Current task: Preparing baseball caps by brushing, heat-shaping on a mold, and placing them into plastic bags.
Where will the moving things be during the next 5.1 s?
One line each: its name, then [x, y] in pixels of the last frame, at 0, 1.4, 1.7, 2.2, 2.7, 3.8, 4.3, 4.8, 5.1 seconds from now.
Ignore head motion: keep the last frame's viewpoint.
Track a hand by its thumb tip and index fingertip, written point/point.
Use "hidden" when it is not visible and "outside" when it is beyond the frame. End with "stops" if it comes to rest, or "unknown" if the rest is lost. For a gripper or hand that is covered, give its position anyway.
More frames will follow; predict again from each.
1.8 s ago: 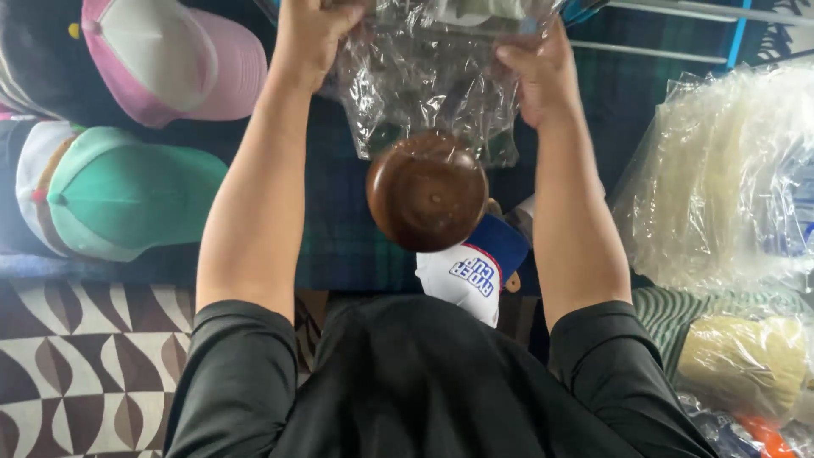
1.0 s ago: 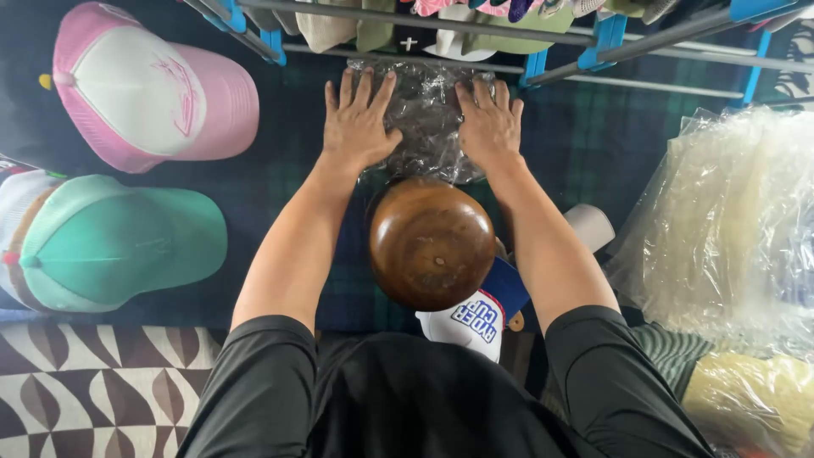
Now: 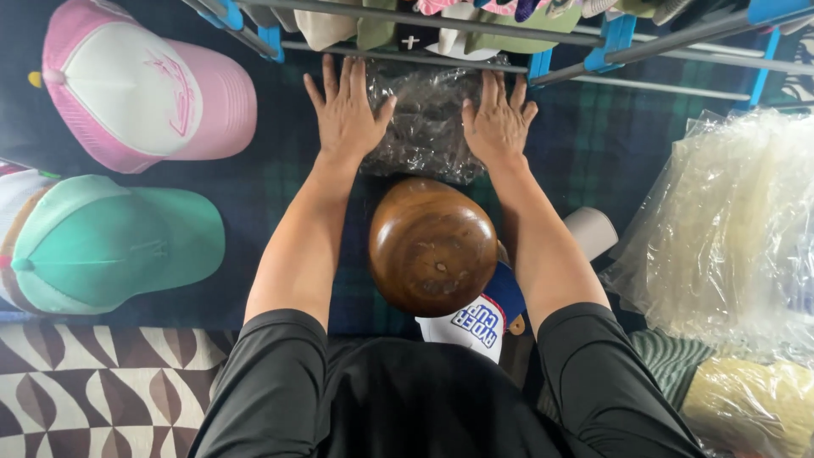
clear plastic bag: [424, 118] [424, 207] stops
white and blue Ryder Cup cap: [471, 322] [471, 322] [469, 327] [466, 351] [541, 411] [435, 368] [422, 247] stops
left hand: [389, 96]/[360, 65] [378, 252]/[362, 208] [367, 277]/[352, 237] [384, 338]/[386, 322] [386, 367]/[419, 336] [366, 306]/[365, 304] [376, 182]/[366, 195] [373, 190]/[376, 187] [345, 242]/[360, 241]
right hand: [465, 99]/[486, 72] [490, 231]/[476, 197] [497, 272]/[498, 240] [501, 304]/[501, 276] [553, 351]/[573, 352] [494, 290]/[488, 275] [465, 156]/[475, 172] [481, 194]/[465, 186] [494, 212]/[466, 193]

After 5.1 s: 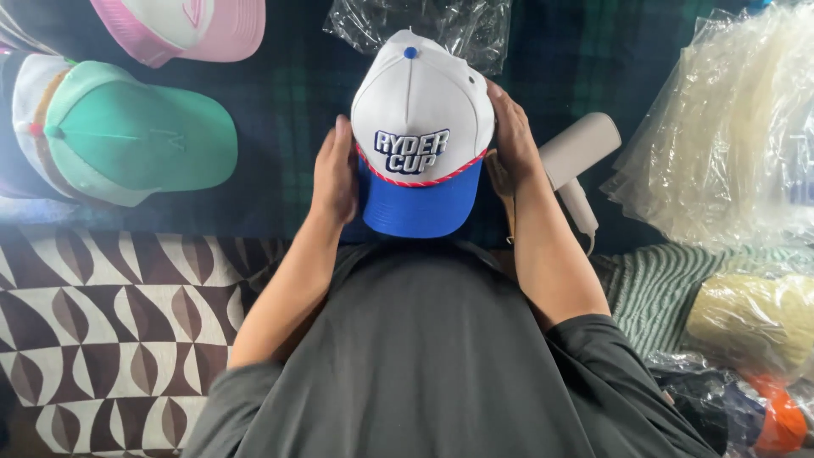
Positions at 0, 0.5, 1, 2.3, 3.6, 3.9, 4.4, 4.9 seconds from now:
white and blue Ryder Cup cap: [420, 132] [423, 134] [426, 144] stops
left hand: [348, 122]/[363, 131] [380, 188]/[364, 166] [363, 139]/[355, 107] [381, 69]/[393, 52] [353, 143]/[353, 114] [393, 74]/[414, 71] [396, 66]/[416, 71] [349, 196]/[347, 176]
right hand: [491, 84]/[465, 76] [499, 99]/[477, 86] [507, 120]/[505, 90] [494, 85]/[467, 72] [496, 158]/[502, 124] [484, 99]/[460, 81] [483, 99]/[453, 88] [506, 218]/[520, 201]

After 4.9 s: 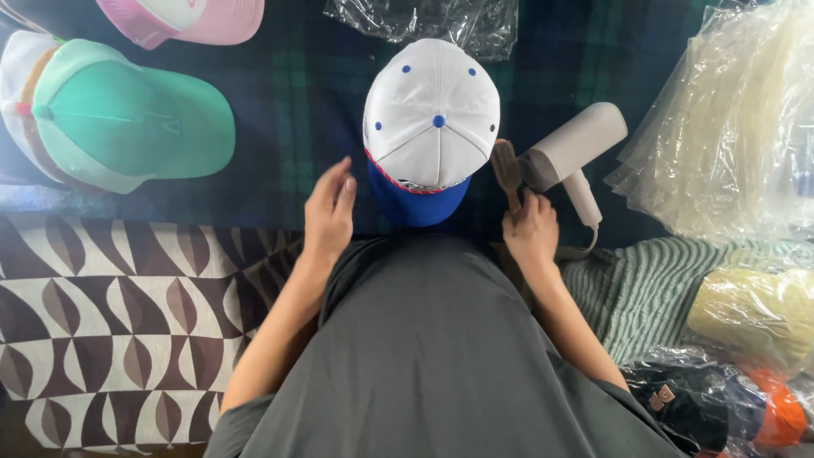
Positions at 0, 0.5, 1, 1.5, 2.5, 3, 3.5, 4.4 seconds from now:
wooden brush: [510, 178] [553, 154] [444, 103] [476, 3] [515, 79] [481, 122] [533, 118] [480, 119]
left hand: [351, 178]/[350, 158] [361, 194]/[346, 166] [420, 173]/[390, 133] [419, 177]/[382, 128] [409, 185]/[380, 131] [411, 181]/[381, 128] [409, 181]/[378, 129] [434, 200]/[430, 162]
right hand: [510, 207]/[525, 189] [553, 189]/[565, 176] [510, 97]/[507, 84] [518, 58]/[512, 38] [538, 116]/[533, 100] [509, 163]/[511, 136] [531, 158]/[529, 141] [489, 176]/[508, 162]

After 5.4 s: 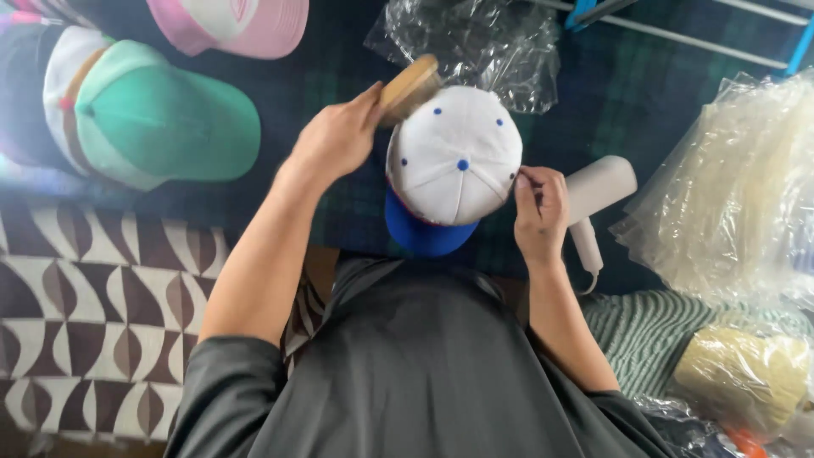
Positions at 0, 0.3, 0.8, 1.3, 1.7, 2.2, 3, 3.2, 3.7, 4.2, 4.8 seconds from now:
wooden brush: [404, 93] [384, 111] [443, 75] [443, 52] [382, 91] [377, 130] [377, 172] [400, 174] [419, 98] [417, 100] [371, 169]
left hand: [380, 108]/[382, 88] [358, 125]/[356, 114] [409, 111]/[413, 75] [420, 55]/[410, 63] [362, 122]/[358, 104] [362, 163]/[355, 136] [369, 201]/[364, 179] [372, 200]/[359, 172] [400, 146]/[396, 107] [377, 141]/[386, 112] [360, 199]/[353, 174]
right hand: [522, 175]/[522, 169] [525, 176]/[521, 169] [521, 178]/[521, 170] [528, 172]/[522, 167] [516, 167]/[527, 147] [511, 165]/[523, 138] [513, 153]/[526, 123] stops

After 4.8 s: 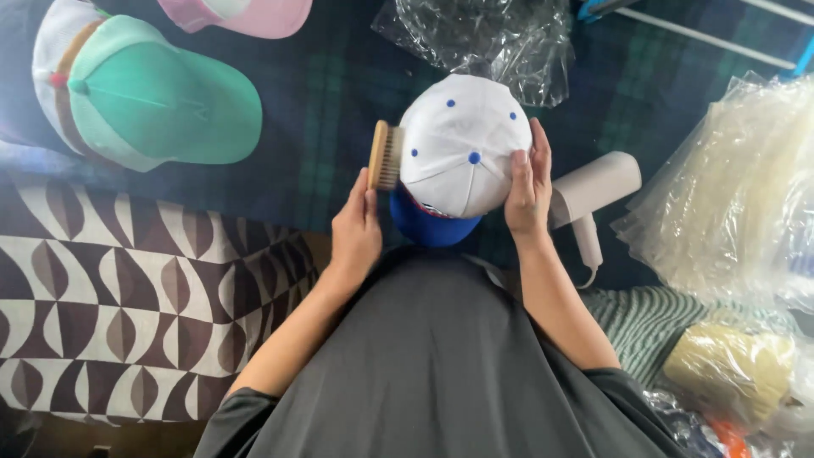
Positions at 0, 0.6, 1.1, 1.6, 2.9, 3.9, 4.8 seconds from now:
wooden brush: [382, 163] [430, 86] [441, 66] [545, 153] [506, 218] [441, 249] [460, 242]
left hand: [370, 194]/[363, 168] [395, 124]/[402, 100] [422, 79]/[420, 57] [436, 229]/[444, 205] [399, 193]/[401, 183] [396, 192]/[399, 185] [390, 191]/[393, 185]
right hand: [530, 155]/[543, 124] [527, 159]/[541, 128] [532, 166]/[543, 141] [523, 200]/[506, 198] [515, 247]/[513, 236] [463, 265]/[478, 256] [488, 262]/[501, 258]

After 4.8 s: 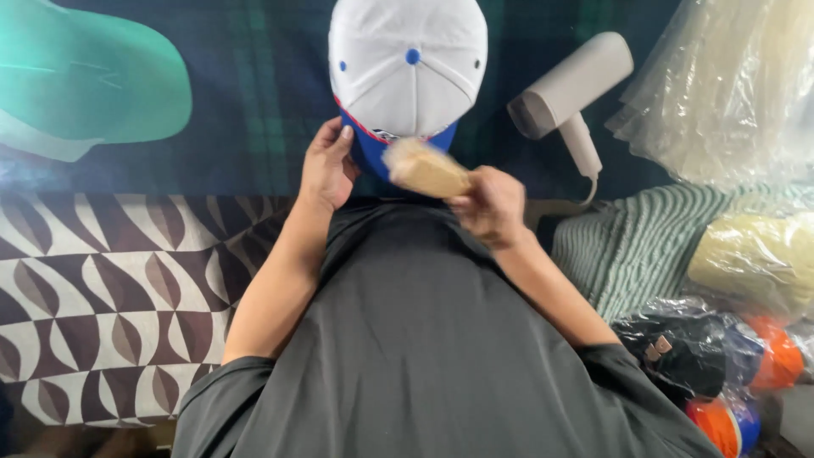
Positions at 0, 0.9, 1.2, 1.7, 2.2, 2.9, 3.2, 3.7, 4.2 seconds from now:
wooden brush: [432, 172] [502, 69] [546, 35] [371, 149] [383, 127] [314, 121] [304, 89] [333, 39] [317, 74]
left hand: [351, 134]/[352, 127] [351, 134]/[354, 125] [354, 135]/[357, 127] [390, 180]/[392, 159] [384, 157]/[365, 129] [322, 139]/[323, 128] [310, 114]/[308, 101] [321, 88]/[307, 53] [320, 117]/[294, 86]
right hand: [467, 186]/[482, 181] [524, 101]/[498, 115] [535, 81]/[520, 102] [396, 197]/[407, 169] [492, 81]/[491, 76] [472, 78]/[483, 56] [472, 76]/[485, 52] stops

